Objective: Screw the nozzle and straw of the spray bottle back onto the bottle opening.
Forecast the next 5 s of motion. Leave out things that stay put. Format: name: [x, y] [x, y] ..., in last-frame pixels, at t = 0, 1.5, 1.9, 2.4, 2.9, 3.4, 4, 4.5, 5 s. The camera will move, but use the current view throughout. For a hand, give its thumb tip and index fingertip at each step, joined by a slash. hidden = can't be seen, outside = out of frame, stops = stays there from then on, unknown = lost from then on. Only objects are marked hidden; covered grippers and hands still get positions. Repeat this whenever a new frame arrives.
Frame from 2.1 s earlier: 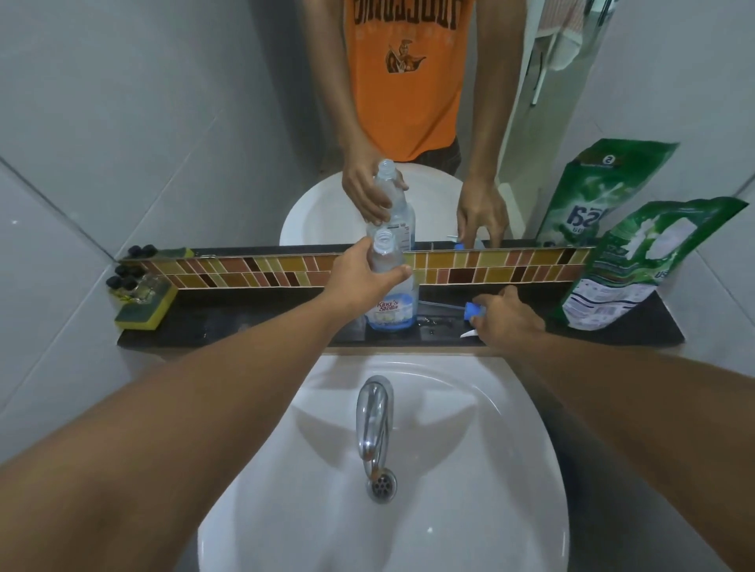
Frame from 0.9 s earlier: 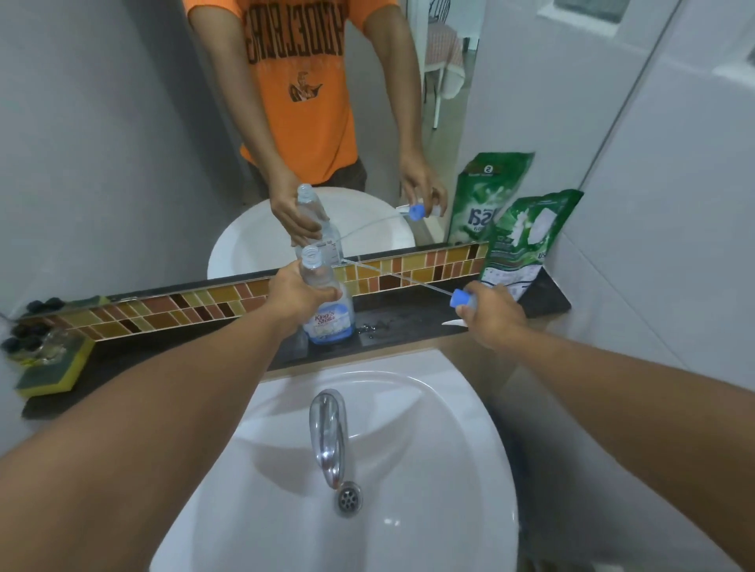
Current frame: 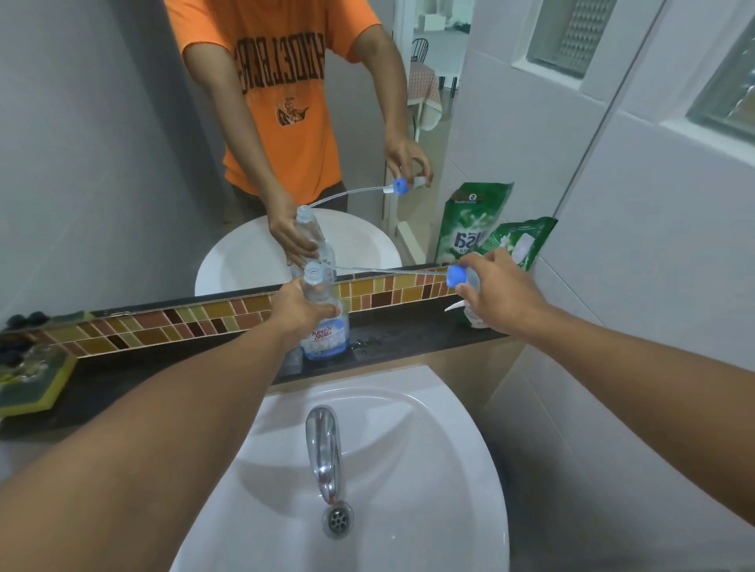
white and blue spray nozzle with straw: [466, 280] [307, 242] [305, 249] [317, 256] [308, 263] [300, 253] [307, 251] [302, 259] [310, 265]
right hand: [457, 283]/[459, 261] [322, 265]/[296, 249] [310, 275]/[290, 258] [349, 232]/[287, 231] [318, 276]/[305, 260] [299, 279]/[315, 253] [334, 239]/[302, 221] [303, 278]/[309, 246] [273, 240]/[316, 250]

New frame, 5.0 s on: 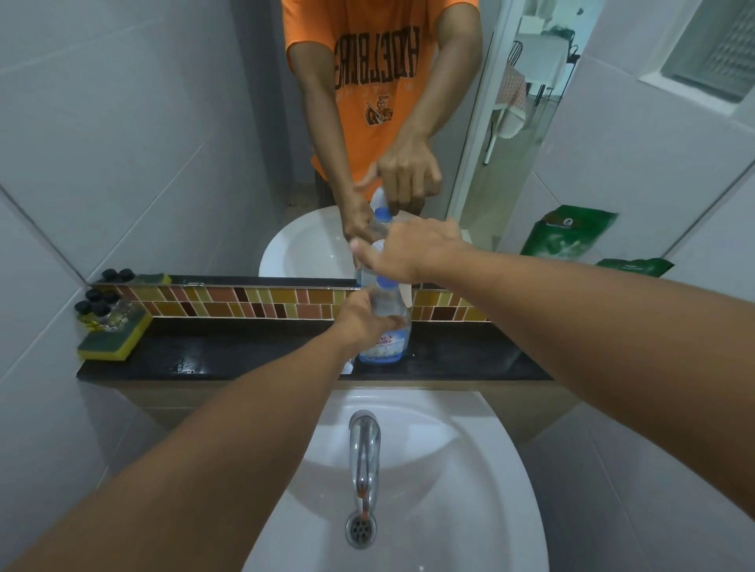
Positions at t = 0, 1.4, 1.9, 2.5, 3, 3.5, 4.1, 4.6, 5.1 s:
white and blue spray nozzle with straw: [387, 271] [377, 250] [387, 259] [387, 264] [383, 262] [393, 261] [393, 261] [390, 260] [383, 262]
left hand: [409, 318]/[392, 298] [410, 316]/[392, 297] [409, 317]/[394, 295] [410, 318]/[393, 298] [409, 317]/[392, 298] [408, 321]/[398, 298] [379, 346]/[381, 308] [369, 352]/[369, 325] [364, 350]/[362, 323]
right hand: [355, 240]/[395, 256] [362, 261]/[394, 261] [409, 260]/[366, 248] [392, 269]/[392, 253] [381, 266]/[394, 262] [428, 219]/[419, 237] [405, 347]/[404, 323] [391, 355]/[393, 330] [377, 352]/[384, 331]

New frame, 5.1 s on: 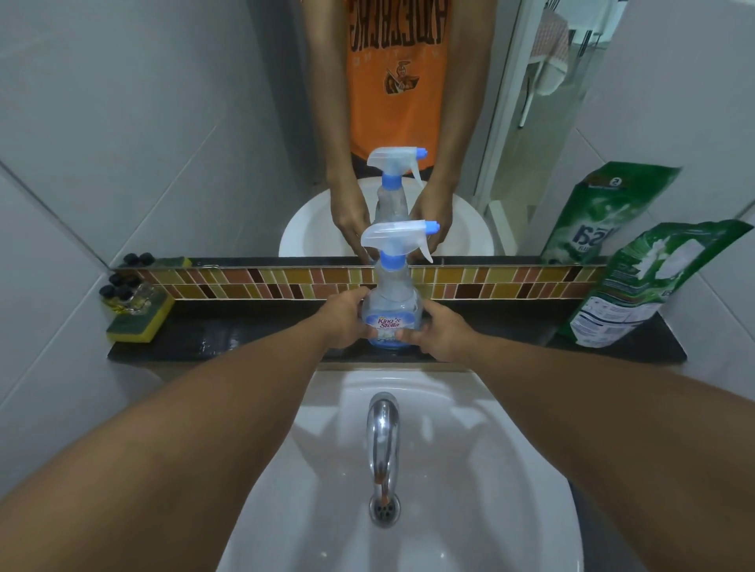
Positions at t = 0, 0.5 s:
clear plastic spray bottle with blue label: [392, 308] [326, 310]
white and blue spray nozzle with straw: [398, 237] [316, 236]
left hand: [381, 332]/[379, 303] [314, 335]/[314, 299]
right hand: [394, 333]/[403, 311] [327, 333]/[339, 310]

